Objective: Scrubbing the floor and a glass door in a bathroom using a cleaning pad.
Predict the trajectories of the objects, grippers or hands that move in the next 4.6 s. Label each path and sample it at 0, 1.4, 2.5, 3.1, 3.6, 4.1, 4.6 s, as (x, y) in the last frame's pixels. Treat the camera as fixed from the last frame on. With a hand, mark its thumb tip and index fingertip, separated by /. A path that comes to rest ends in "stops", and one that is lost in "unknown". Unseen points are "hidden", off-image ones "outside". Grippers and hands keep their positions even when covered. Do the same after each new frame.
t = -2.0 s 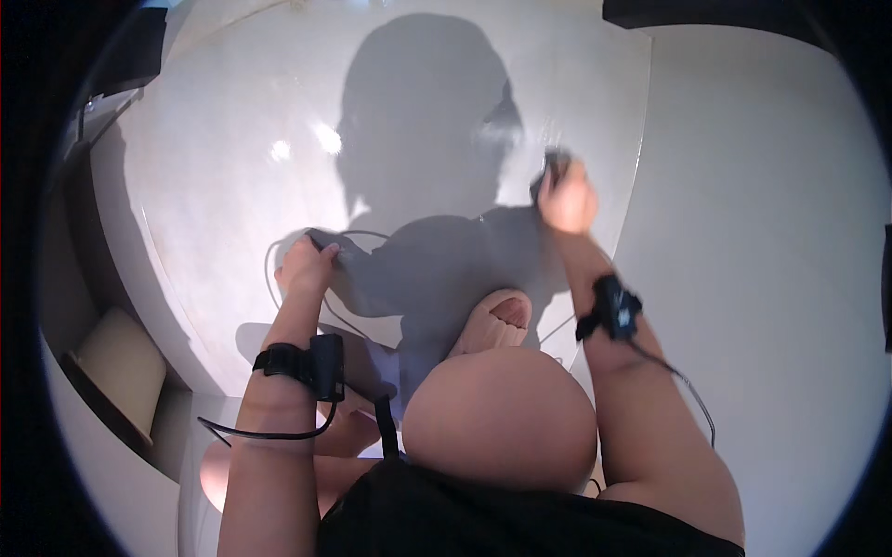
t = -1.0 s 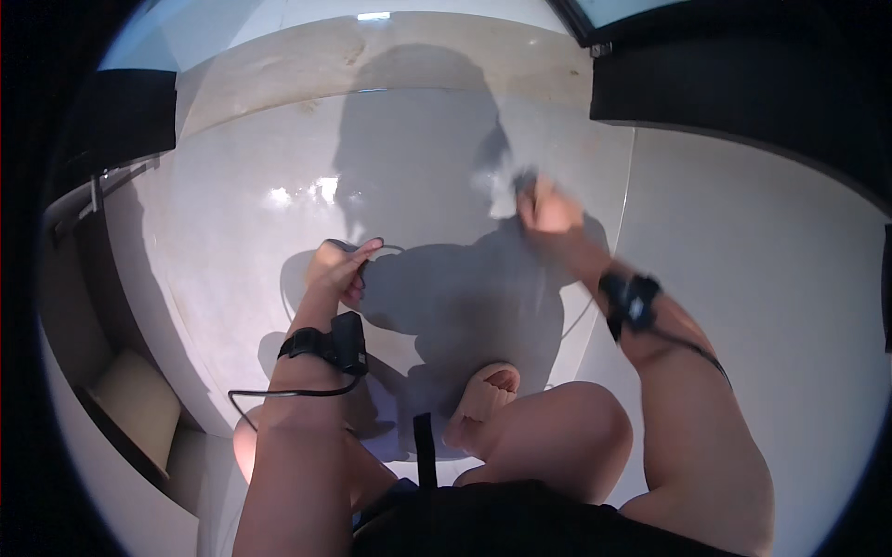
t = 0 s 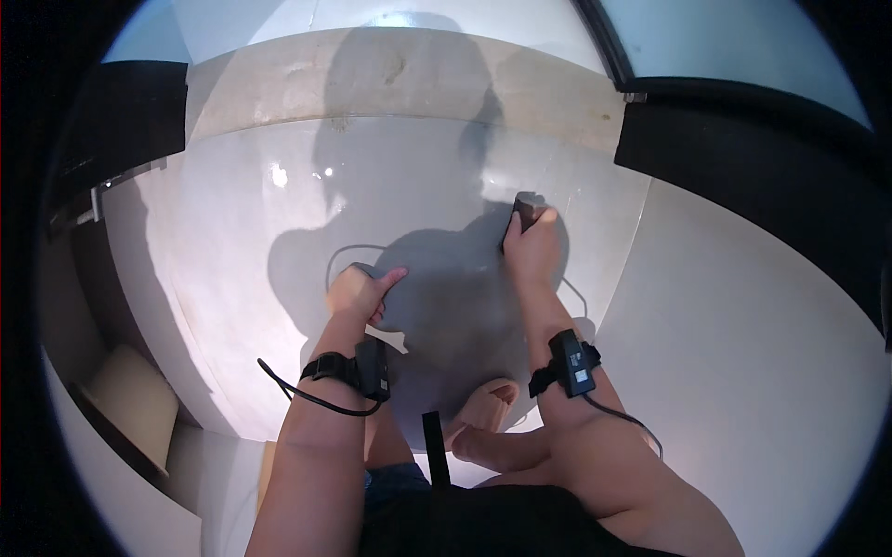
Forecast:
dark brown sponge cleaning pad: (528, 212) (489, 254) (546, 135) (472, 132) (574, 163) (496, 125) (520, 126)
left hand: (414, 270)/(387, 302) (425, 232)/(389, 259) (435, 216)/(396, 227) stops
right hand: (526, 205)/(546, 202) (490, 248)/(509, 246) (514, 133)/(527, 138) (480, 127)/(499, 136) (546, 171)/(590, 149) (470, 132)/(499, 116) (495, 128)/(515, 120)

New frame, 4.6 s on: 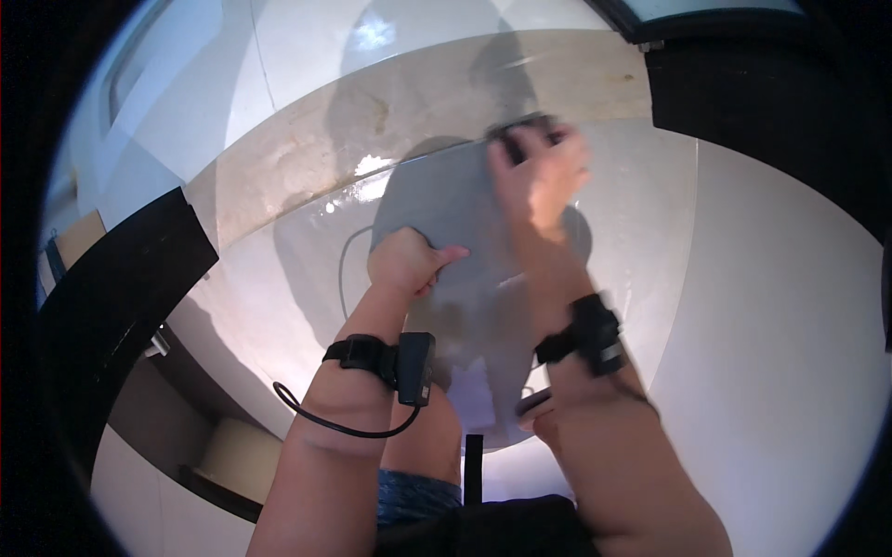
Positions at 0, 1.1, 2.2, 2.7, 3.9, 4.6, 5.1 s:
dark brown sponge cleaning pad: (525, 139) (432, 161) (657, 138) (664, 148) (678, 149) stops
right hand: (500, 151)/(518, 134) (447, 167)/(466, 146) (637, 148)/(647, 144) (643, 154)/(656, 148) (679, 170)/(692, 140) (676, 178)/(692, 150) (678, 166)/(687, 140)

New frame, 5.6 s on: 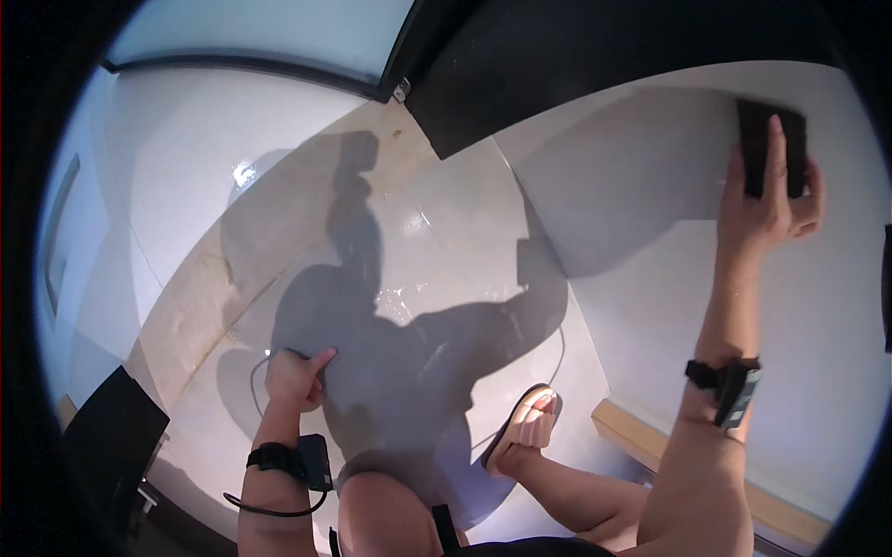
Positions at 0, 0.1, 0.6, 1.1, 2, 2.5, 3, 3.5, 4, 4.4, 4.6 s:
dark brown sponge cleaning pad: (771, 148) (700, 115) (552, 249) (512, 147) (509, 156) (545, 210) (633, 264) (555, 209) (626, 301) (563, 259) (564, 258)
left hand: (333, 354)/(315, 387) (336, 352)/(317, 385) (329, 357)/(311, 386) (337, 349)/(317, 383) (333, 351)/(314, 383) (338, 353)/(318, 385) (325, 349)/(307, 378) (331, 347)/(311, 373) (328, 342)/(310, 368) (313, 345)/(295, 377) (313, 343)/(296, 377)
right hand: (740, 157)/(762, 119) (686, 140)/(689, 101) (556, 264)/(550, 239) (514, 163)/(507, 137) (517, 177)/(512, 160) (543, 222)/(538, 205) (639, 277)/(629, 248) (569, 230)/(559, 206) (633, 313)/(625, 288) (551, 273)/(559, 259) (562, 277)/(564, 262)

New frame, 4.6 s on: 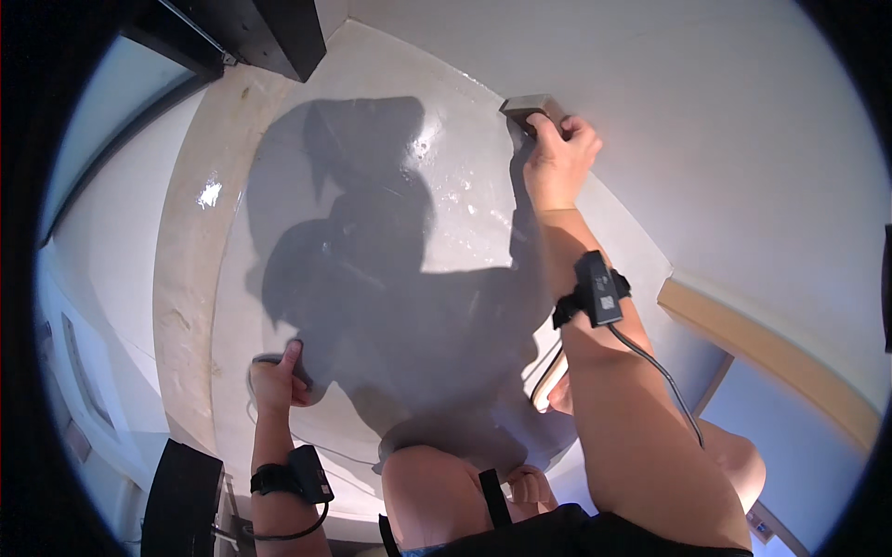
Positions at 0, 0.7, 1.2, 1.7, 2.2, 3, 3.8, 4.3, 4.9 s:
dark brown sponge cleaning pad: (535, 117) (512, 192) (585, 200) (562, 184) (460, 113) (575, 181) (585, 198) (558, 172) (557, 170)
right hand: (546, 141)/(536, 121) (500, 216)/(503, 187) (577, 218)/(577, 195) (566, 207)/(561, 181) (462, 145)/(460, 117) (585, 204)/(587, 175) (590, 205)/(589, 195) (568, 190)/(569, 177) (572, 190)/(567, 174)

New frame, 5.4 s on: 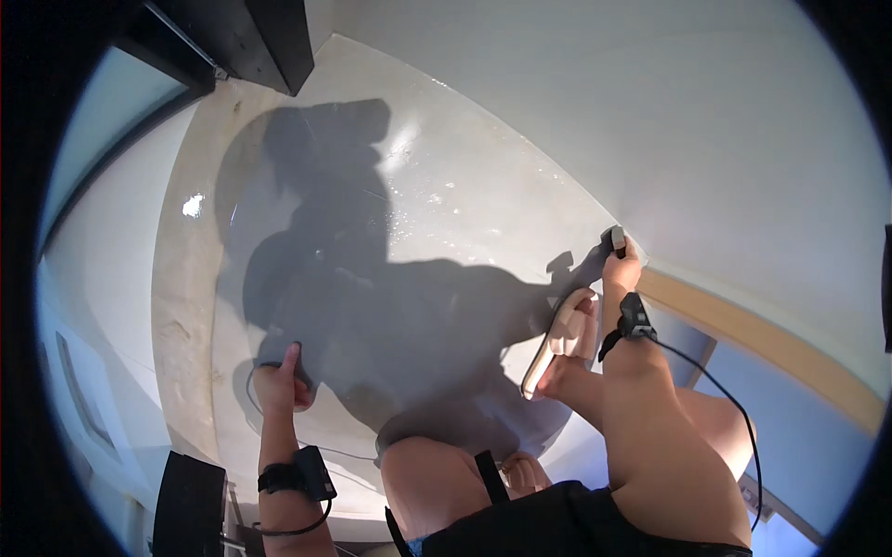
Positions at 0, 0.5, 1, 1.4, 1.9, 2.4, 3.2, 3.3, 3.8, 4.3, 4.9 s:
dark brown sponge cleaning pad: (617, 242) (393, 85) (380, 113) (352, 129) (362, 307) (341, 481) (294, 471) (240, 484) (239, 480) (246, 489) (248, 482)
left hand: (294, 345)/(295, 382) (302, 352)/(301, 387) (312, 353)/(308, 391) (312, 345)/(313, 389) (379, 396)/(367, 388) (360, 480)/(336, 490) (294, 462)/(283, 469) (247, 474)/(245, 483) (236, 473)/(240, 481) (243, 484)/(242, 491) (250, 511)/(246, 515)
right hand: (609, 250)/(619, 234) (400, 109)/(396, 73) (392, 119)/(362, 94) (370, 149)/(346, 118) (367, 328)/(361, 300) (341, 362)/(330, 333) (649, 232)/(638, 203) (640, 221)/(630, 193) (618, 216)/(612, 194) (652, 200)/(642, 182) (624, 279)/(617, 254)

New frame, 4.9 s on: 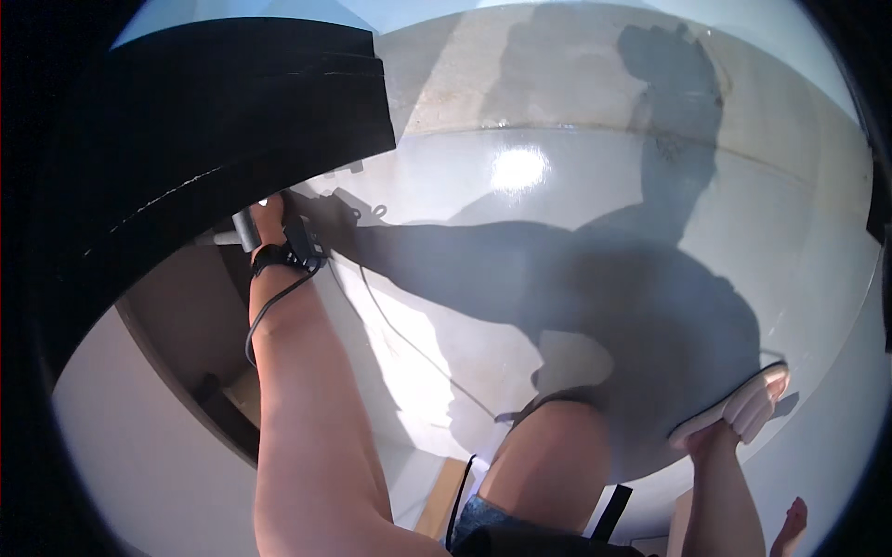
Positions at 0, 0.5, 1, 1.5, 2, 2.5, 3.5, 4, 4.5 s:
dark brown sponge cleaning pad: (362, 184) (388, 186) (374, 174) (434, 168) (363, 208) (533, 283) (471, 264) (451, 344) (486, 326)
left hand: (275, 191)/(263, 188) (442, 194)/(375, 186) (396, 174)/(365, 166) (459, 177)/(424, 154) (381, 204)/(351, 196) (545, 296)/(533, 261) (490, 273)/(464, 242) (468, 353)/(444, 329) (496, 331)/(474, 303)
right hand: (780, 477)/(785, 463) (779, 461)/(782, 448) (777, 468)/(779, 457) (780, 456)/(781, 445) (771, 464)/(773, 454) (782, 458)/(783, 446) (791, 455)/(793, 442) (802, 451)/(805, 438) (807, 446)/(808, 433)

